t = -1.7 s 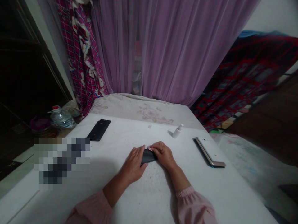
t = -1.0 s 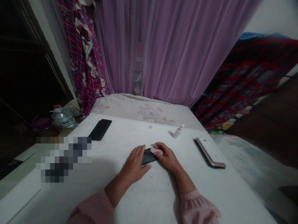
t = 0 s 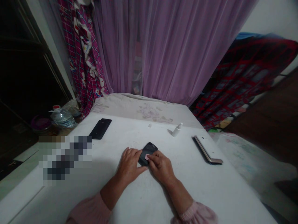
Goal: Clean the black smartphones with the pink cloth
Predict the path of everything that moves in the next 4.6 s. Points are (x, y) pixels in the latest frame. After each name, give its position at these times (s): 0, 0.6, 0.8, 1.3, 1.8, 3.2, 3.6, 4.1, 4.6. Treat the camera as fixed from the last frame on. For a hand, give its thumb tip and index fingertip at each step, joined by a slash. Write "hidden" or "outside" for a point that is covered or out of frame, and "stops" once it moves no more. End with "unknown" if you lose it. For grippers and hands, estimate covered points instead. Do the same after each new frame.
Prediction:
black smartphone: (148, 154) (148, 154) (147, 154) (148, 154) (148, 154) (148, 154) (149, 154) (149, 154) (155, 159)
pink cloth: (148, 157) (148, 155) (153, 148) (150, 152) (148, 156) (149, 149) (154, 146) (158, 146) (155, 150)
left hand: (146, 167)/(144, 153) (146, 166)/(145, 153) (146, 166)/(144, 153) (147, 166)/(145, 153) (147, 165)/(145, 153) (145, 165)/(145, 152) (145, 164)/(146, 152) (146, 164)/(146, 151) (154, 170)/(156, 162)
right hand: (151, 158)/(147, 156) (151, 156)/(147, 154) (154, 149)/(151, 148) (151, 151)/(149, 152) (148, 155)/(146, 155) (150, 149)/(148, 150) (154, 147)/(152, 148) (158, 145)/(157, 146) (156, 148)/(154, 148)

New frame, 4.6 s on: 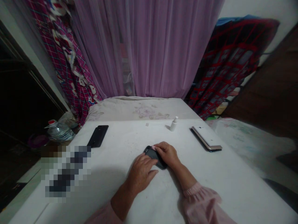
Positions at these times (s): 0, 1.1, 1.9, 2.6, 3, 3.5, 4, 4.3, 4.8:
black smartphone: (155, 157) (151, 153) (151, 152) (150, 152) (150, 153) (150, 147) stops
pink cloth: (154, 148) (148, 154) (160, 152) (155, 148) (157, 154) (157, 150) (156, 143) (156, 147) (156, 142)
left hand: (155, 169)/(157, 160) (147, 160)/(145, 150) (145, 160)/(143, 149) (147, 159)/(147, 148) (146, 158)/(146, 147) (146, 151)/(147, 141) (146, 152)/(146, 141) (146, 152)/(146, 142) (143, 153)/(142, 141)
right hand: (155, 146)/(153, 146) (151, 155)/(148, 154) (159, 152)/(157, 151) (156, 149)/(154, 149) (157, 154)/(155, 154) (157, 149)/(155, 149) (156, 144)/(155, 144) (156, 147)/(154, 147) (156, 141)/(155, 142)

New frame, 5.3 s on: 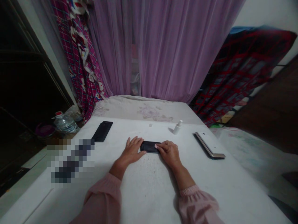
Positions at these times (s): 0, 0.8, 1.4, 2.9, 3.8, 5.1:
pink cloth: (157, 146) (159, 147) (160, 147) (158, 143) (152, 142) (157, 147)
right hand: (157, 146)/(156, 146) (158, 148)/(156, 147) (160, 146)/(159, 146) (158, 142)/(157, 143) (152, 142)/(151, 142) (158, 148)/(156, 147)

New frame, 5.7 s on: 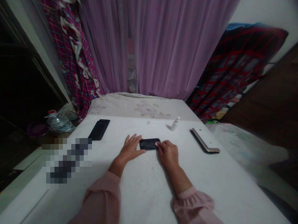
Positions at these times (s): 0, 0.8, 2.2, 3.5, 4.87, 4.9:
black smartphone: (150, 144) (151, 143) (155, 160) (162, 162) (154, 149) (154, 149)
pink cloth: (157, 144) (146, 144) (161, 147) (169, 145) stops
left hand: (144, 151)/(143, 139) (144, 151)/(143, 140) (147, 153)/(141, 141) (147, 155)/(149, 152) (139, 145)/(139, 138) (140, 145)/(139, 138)
right hand: (157, 145)/(156, 144) (148, 146)/(146, 144) (162, 148)/(160, 146) (171, 147)/(167, 143) (170, 141)/(168, 142) (170, 141)/(169, 142)

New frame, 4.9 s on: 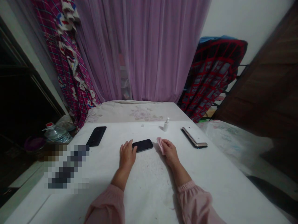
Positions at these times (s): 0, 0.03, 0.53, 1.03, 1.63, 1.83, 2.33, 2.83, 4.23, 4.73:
pink cloth: (160, 144) (160, 145) (150, 152) (146, 154) (143, 141) (144, 139) (145, 141) (145, 141) (150, 146) (156, 144)
small white spray bottle: (166, 125) (166, 125) (166, 125) (168, 124) (165, 129) (158, 137) (153, 139) (153, 139) (168, 135) (168, 135)
left hand: (135, 147)/(134, 141) (135, 147)/(134, 140) (147, 148)/(149, 147) (145, 148)/(146, 148) (142, 137)/(141, 140) (142, 137)/(142, 137) (144, 143)/(145, 140) (145, 143)/(145, 140) (150, 147)/(148, 147) (141, 150)/(138, 142)
right hand: (160, 140)/(160, 141) (160, 140)/(160, 141) (151, 145)/(151, 147) (164, 126)/(171, 117) (163, 130)/(165, 123) (155, 137)/(156, 130) (151, 139)/(151, 133) (151, 139)/(151, 133) (154, 146)/(153, 144) (156, 145)/(156, 143)

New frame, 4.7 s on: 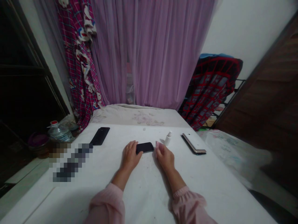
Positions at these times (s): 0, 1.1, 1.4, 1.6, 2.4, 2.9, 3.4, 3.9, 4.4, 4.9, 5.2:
black smartphone: (144, 147) (143, 146) (143, 143) (142, 141) (143, 139) (143, 139) (142, 139) (139, 140) stops
pink cloth: (157, 147) (149, 148) (149, 148) (149, 148) (150, 146) (150, 144) (147, 143) (139, 145) (139, 145) (140, 152) (140, 147)
right hand: (157, 147)/(156, 146) (149, 150)/(147, 147) (150, 148)/(148, 147) (150, 148)/(148, 146) (150, 148)/(148, 146) (151, 144)/(150, 144) (148, 144)/(146, 144) (142, 145)/(140, 145) (142, 145)/(139, 144) (141, 152)/(138, 152) (141, 148)/(139, 147)

